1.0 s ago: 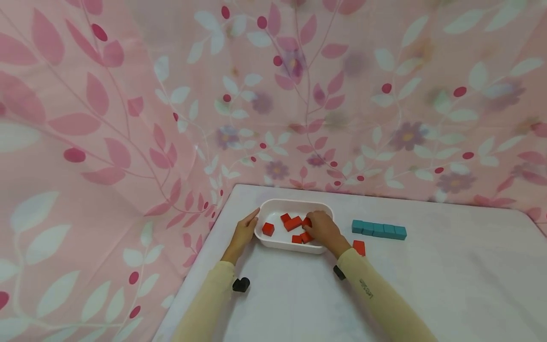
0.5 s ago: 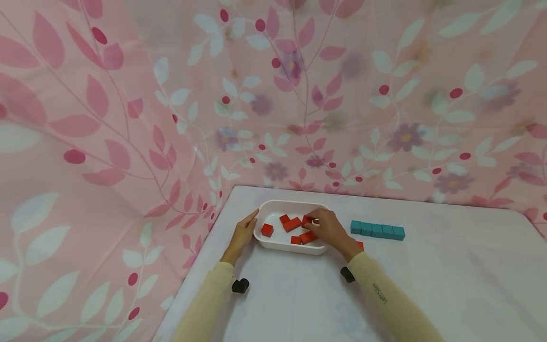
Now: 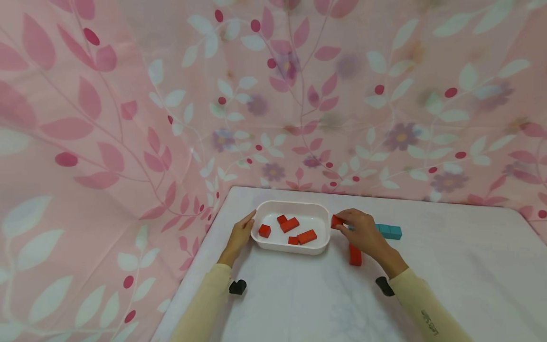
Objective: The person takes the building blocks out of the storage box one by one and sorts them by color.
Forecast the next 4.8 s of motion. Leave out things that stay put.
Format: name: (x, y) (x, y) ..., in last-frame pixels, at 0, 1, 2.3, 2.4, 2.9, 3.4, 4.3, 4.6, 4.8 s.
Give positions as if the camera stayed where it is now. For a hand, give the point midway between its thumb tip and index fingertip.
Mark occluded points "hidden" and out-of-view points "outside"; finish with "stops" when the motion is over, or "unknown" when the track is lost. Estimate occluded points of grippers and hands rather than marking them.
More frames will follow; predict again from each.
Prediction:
red cube block: (337, 222) (367, 252) stops
right hand: (333, 224) (365, 255) (351, 239) (344, 234) (306, 231) (303, 241) (303, 238) stops

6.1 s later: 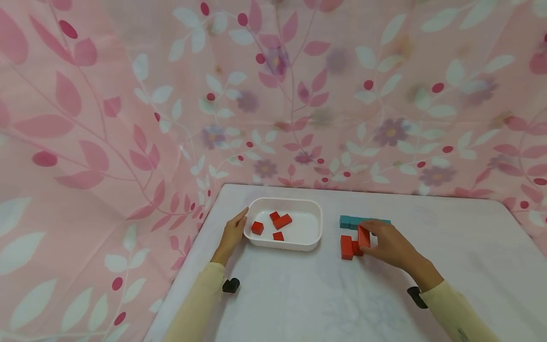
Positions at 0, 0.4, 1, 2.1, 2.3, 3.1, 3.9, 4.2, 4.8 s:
long red block: (364, 237) (369, 248) stops
long red block: (283, 221) (283, 221) (283, 221) (283, 221) (283, 221) (280, 222) (281, 221) (287, 218) (319, 219)
right hand: (359, 238) (365, 250) (364, 254) (340, 234) (318, 225) (279, 229) (280, 226) (285, 222) (315, 221)

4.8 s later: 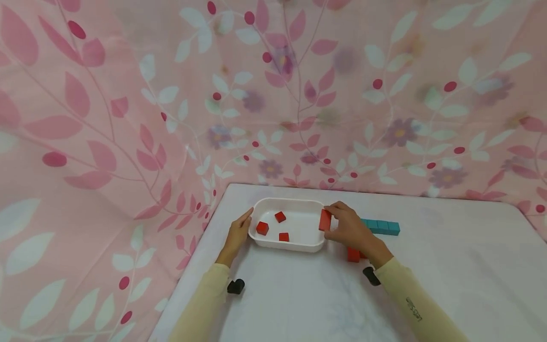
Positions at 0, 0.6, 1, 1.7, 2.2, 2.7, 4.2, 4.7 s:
long red block: (325, 220) (374, 239) (386, 250) (387, 253) stops
red cube block: (284, 237) (284, 237) (284, 237) (284, 237) (284, 237) (284, 237) (288, 231) (318, 224)
right hand: (321, 223) (371, 240) (381, 253) (383, 260) (381, 257) (319, 236) (283, 233) (313, 226)

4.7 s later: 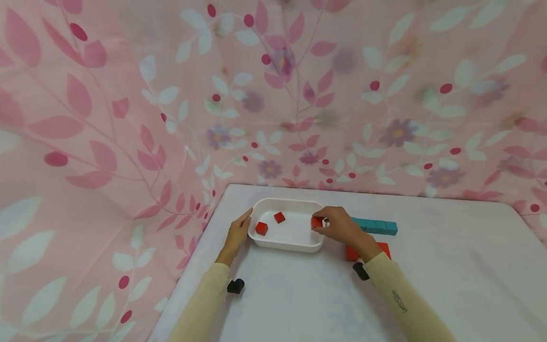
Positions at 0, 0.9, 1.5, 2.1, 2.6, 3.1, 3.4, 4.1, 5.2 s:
red cube block: (316, 223) (384, 235) (398, 251) stops
red cube block: (279, 217) (279, 217) (279, 217) (279, 217) (279, 217) (279, 217) (279, 217) (278, 219) (304, 215)
right hand: (311, 226) (380, 239) (395, 254) (392, 255) (365, 230) (310, 217) (288, 218) (275, 220) (299, 219)

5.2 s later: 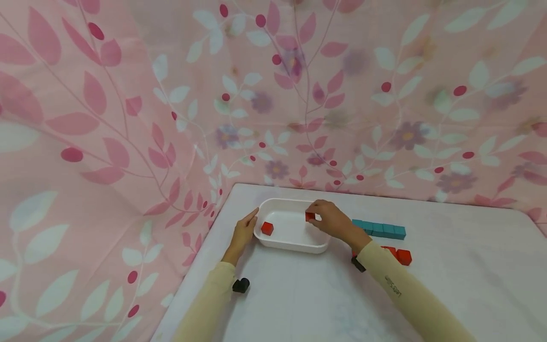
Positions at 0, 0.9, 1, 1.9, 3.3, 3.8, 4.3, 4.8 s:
red cube block: (310, 217) (357, 268) (358, 274) (360, 278) stops
red cube block: (268, 228) (268, 228) (268, 228) (268, 228) (267, 228) (268, 226) (285, 221) (330, 234)
right hand: (305, 221) (351, 272) (352, 276) (350, 281) (265, 230) (266, 229) (283, 224) (326, 238)

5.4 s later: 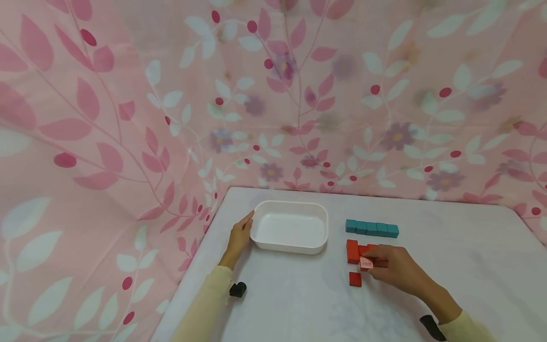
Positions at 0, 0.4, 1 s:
red cube block: (366, 263) (369, 278) (368, 278)
right hand: (364, 266) (367, 281) (366, 281)

